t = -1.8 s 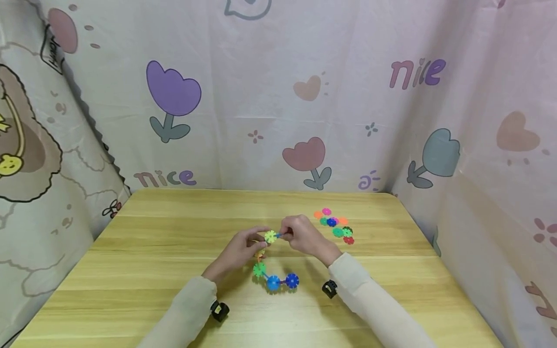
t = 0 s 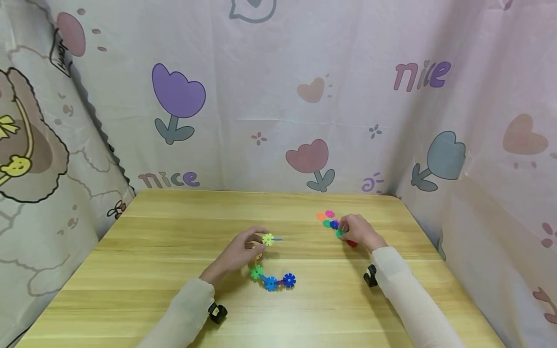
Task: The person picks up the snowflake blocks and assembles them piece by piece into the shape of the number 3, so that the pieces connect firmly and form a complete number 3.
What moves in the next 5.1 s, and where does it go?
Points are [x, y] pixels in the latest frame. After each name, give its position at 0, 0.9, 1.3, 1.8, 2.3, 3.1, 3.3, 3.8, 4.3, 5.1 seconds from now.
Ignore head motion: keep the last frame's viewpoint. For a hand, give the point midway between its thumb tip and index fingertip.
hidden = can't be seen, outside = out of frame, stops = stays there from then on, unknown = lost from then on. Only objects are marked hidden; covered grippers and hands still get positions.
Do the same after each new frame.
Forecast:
teal snowflake block: [339, 234] [334, 234] [328, 233] [315, 234] [302, 235] [290, 238] stops
right hand: [335, 236] [330, 232] [325, 231] [311, 234] [297, 236] [284, 239] stops

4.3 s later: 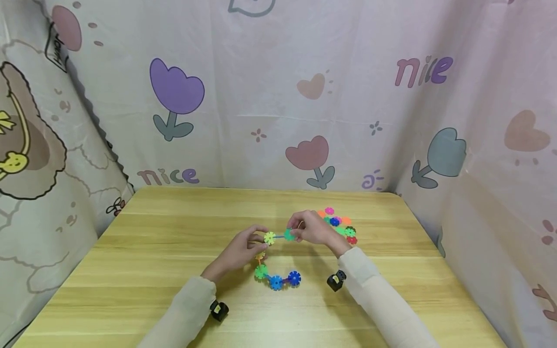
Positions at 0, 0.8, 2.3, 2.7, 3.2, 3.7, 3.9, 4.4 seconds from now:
multicolored snowflake block chain: [260, 259] [260, 258] [260, 259] [261, 259] [262, 258] [259, 253] [256, 247] [256, 231]
teal snowflake block: [289, 235] [289, 235] [289, 236] [289, 237] [289, 235] [287, 233] [287, 233] [280, 248]
right hand: [283, 234] [283, 234] [283, 235] [282, 236] [282, 234] [282, 233] [283, 233] [296, 229]

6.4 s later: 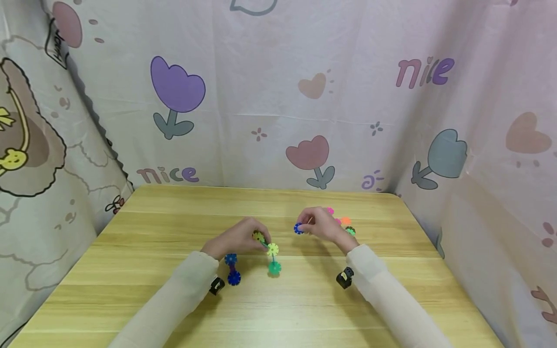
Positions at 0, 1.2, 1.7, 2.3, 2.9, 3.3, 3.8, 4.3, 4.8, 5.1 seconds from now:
dark blue snowflake block: [298, 228] [280, 245] [279, 249] [277, 246] stops
light green snowflake block: [341, 231] [341, 231] [341, 231] [341, 231] [341, 231] [338, 230] [316, 225] [292, 232] [281, 237] [279, 239]
right hand: [293, 229] [272, 252] [274, 254] [294, 237] [332, 227] [331, 233] [311, 225] [287, 232] [275, 237] [274, 239]

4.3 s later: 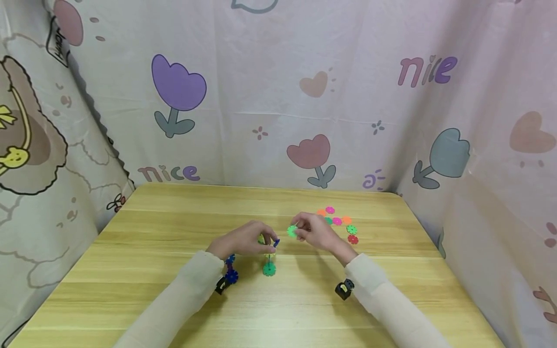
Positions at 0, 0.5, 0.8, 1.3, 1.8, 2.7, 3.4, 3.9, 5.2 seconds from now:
light green snowflake block: [292, 231] [281, 236] [280, 238] [278, 240] [277, 236] stops
light green snowflake block: [352, 229] [352, 229] [352, 229] [352, 229] [352, 229] [351, 228] [350, 228] [342, 224] [293, 232]
right hand: [287, 231] [276, 236] [275, 238] [274, 242] [300, 225] [349, 228] [346, 231] [337, 226] [287, 236]

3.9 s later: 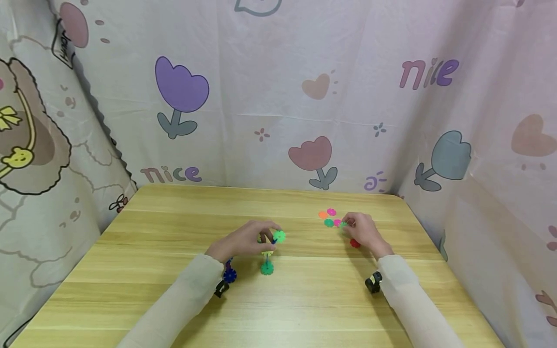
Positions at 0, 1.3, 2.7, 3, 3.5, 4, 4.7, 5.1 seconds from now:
light green snowflake block: [344, 225] [294, 233] [288, 238] stops
red snowflake block: [355, 243] [355, 243] [355, 243] [355, 243] [355, 243] [354, 242] [345, 242] [330, 237]
right hand: [339, 227] [289, 237] [284, 241] [309, 233] [345, 240] [346, 246] [337, 240] [322, 236]

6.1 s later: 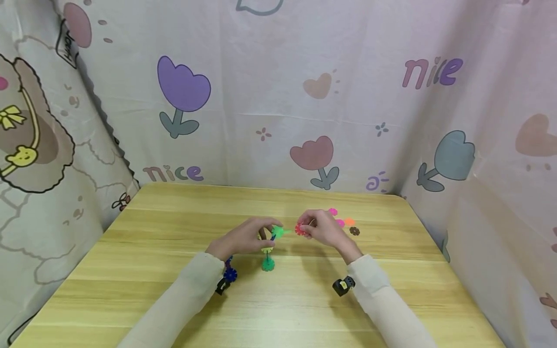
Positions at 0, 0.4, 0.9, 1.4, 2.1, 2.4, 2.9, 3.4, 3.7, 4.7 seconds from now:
teal snowflake block: [268, 264] [268, 264] [267, 265] [265, 263] [271, 262] [276, 256] [279, 248] [282, 247] [284, 243] [290, 241]
dark blue snowflake block: [273, 237] [273, 237] [273, 238] [272, 237] hidden hidden hidden [264, 229] [265, 228] [270, 229]
light green snowflake block: [278, 231] [279, 232] [278, 233] [277, 232] [276, 227] [274, 220] [264, 214] [261, 217] [261, 217] [268, 221]
light green snowflake block: [286, 231] [286, 232] [286, 233] [284, 233] [284, 228] [283, 219] [271, 209] stops
red snowflake block: [300, 229] [298, 231] [296, 233] [294, 234] [294, 227] [292, 218] [280, 206] [273, 203] stops
teal snowflake block: [330, 222] [330, 222] [330, 222] [330, 222] [330, 222] [330, 222] [330, 222] [329, 223] [326, 225] [300, 209]
left hand: [273, 238] [274, 239] [274, 240] [273, 238] [278, 232] [279, 221] [273, 206] [269, 205] stops
right hand: [294, 230] [290, 231] [288, 233] [286, 233] [286, 225] [293, 214] [320, 219] [322, 227] [321, 227] [295, 210]

